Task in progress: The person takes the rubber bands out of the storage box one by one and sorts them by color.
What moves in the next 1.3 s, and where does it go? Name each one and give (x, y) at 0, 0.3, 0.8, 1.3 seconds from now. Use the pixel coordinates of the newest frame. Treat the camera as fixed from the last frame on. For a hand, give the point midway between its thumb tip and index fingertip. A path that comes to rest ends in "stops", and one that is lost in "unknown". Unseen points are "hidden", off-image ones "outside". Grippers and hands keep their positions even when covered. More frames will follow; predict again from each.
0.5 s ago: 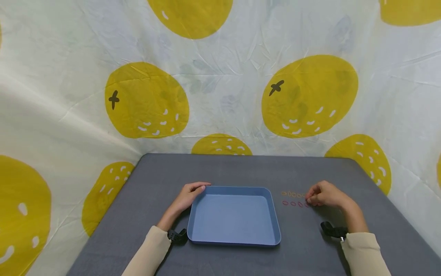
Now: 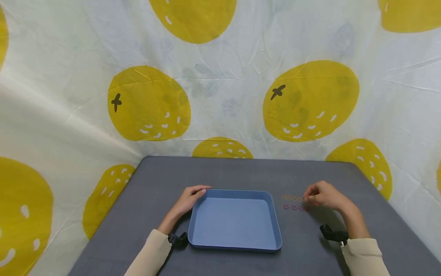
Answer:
red rubber band: (305, 201) (304, 199) (300, 196) (298, 195)
right hand: (310, 202) (309, 200) (305, 198) (302, 196)

